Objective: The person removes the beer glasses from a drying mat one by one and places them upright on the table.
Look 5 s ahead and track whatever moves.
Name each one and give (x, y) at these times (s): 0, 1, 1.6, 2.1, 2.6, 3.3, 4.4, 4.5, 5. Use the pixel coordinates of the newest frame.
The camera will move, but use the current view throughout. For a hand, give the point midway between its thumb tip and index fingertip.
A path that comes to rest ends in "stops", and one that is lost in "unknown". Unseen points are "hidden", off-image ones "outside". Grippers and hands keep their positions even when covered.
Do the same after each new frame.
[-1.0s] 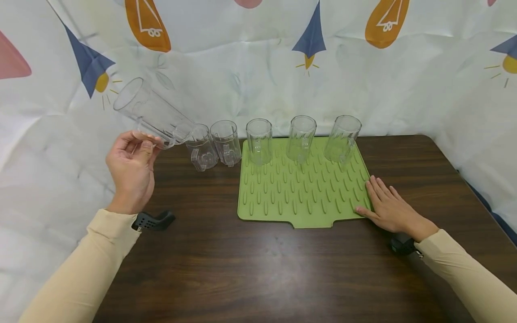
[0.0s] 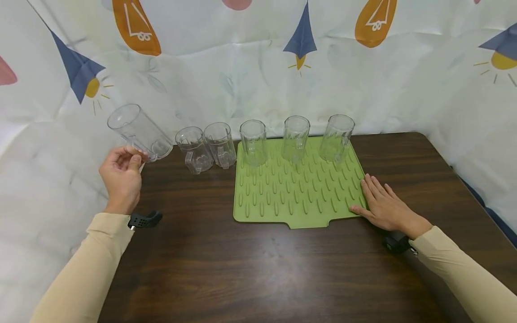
clear glass beer mug: (141, 133) (154, 144) (158, 146) (163, 148) (168, 151) (169, 152) (173, 153) stops
left hand: (127, 153) (141, 161) (145, 164) (150, 165) (155, 167) (159, 169) (141, 161) (139, 159) (142, 141)

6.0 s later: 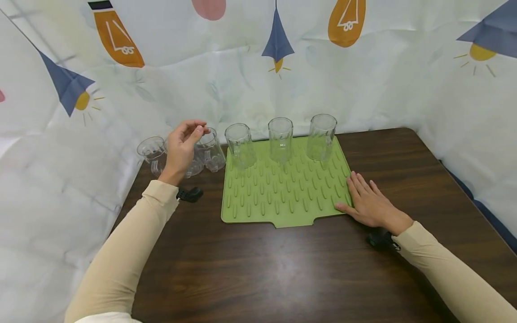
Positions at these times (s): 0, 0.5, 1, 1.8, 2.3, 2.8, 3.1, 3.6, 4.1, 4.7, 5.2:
left hand: (194, 124) (227, 117) (261, 123) (300, 139) (308, 147) (313, 150) (316, 150) (321, 148) (324, 149) stops

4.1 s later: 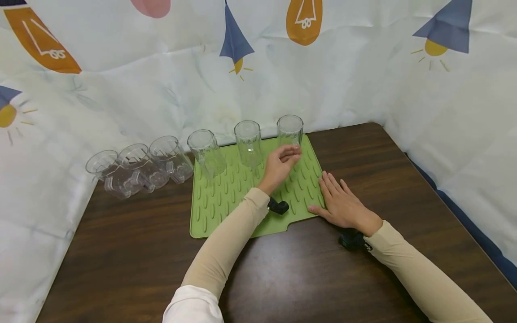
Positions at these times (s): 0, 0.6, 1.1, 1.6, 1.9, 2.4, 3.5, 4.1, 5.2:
clear glass beer mug: (289, 136) (289, 136) (291, 135) (293, 136) (296, 137) (304, 139) (299, 137) (292, 136) (281, 146)
left hand: (293, 151) (293, 150) (294, 148) (294, 148) (297, 150) (303, 155) (297, 157) (288, 158) (269, 174)

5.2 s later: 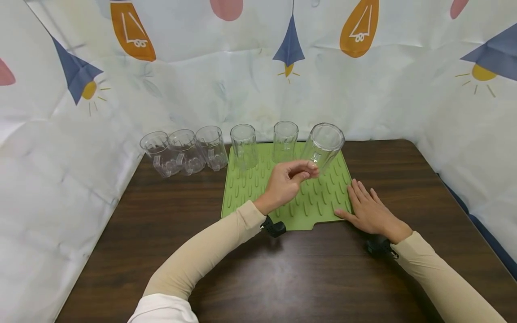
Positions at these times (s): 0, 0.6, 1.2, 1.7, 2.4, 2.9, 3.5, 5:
clear glass beer mug: (322, 148) (309, 149) (301, 153) (293, 157) (287, 160) (286, 164) stops
left hand: (308, 172) (293, 174) (283, 178) (270, 182) (272, 186) (275, 191) (276, 197) (275, 196)
right hand: (336, 200) (338, 195) (341, 171) (335, 158) (314, 157) (308, 156) (301, 162) (294, 167)

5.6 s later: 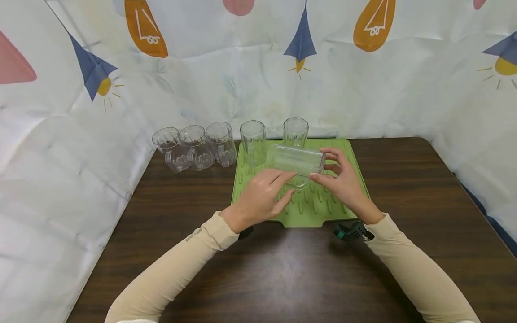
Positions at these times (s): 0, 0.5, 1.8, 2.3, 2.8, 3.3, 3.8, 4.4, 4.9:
clear glass beer mug: (296, 161) (303, 155) (304, 148) (301, 150) (300, 152) (298, 152) (297, 151) stops
left hand: (288, 182) (273, 173) (271, 180) (276, 178) (278, 173) (277, 171) (276, 169) (275, 170) (271, 168)
right hand: (309, 162) (316, 157) (317, 151) (314, 152) (313, 154) stops

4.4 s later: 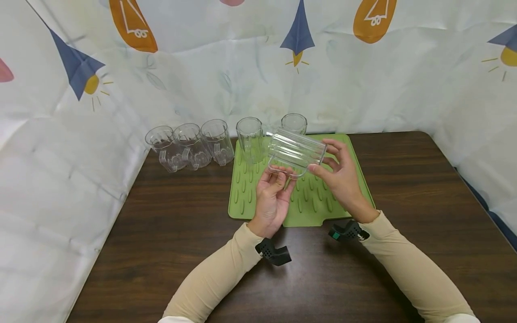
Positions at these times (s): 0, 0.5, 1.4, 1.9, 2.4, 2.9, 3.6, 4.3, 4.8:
clear glass beer mug: (296, 149) (293, 148) (281, 144) (269, 144) (251, 146) (233, 150) (211, 153) (200, 161) (190, 166)
left hand: (273, 170) (269, 168) (256, 166) (244, 166) (228, 166) (214, 171) (195, 178) (185, 187) (176, 191)
right hand: (309, 153) (309, 150) (320, 151) (331, 157) (335, 167) (337, 177) (343, 188) (342, 193) (341, 195)

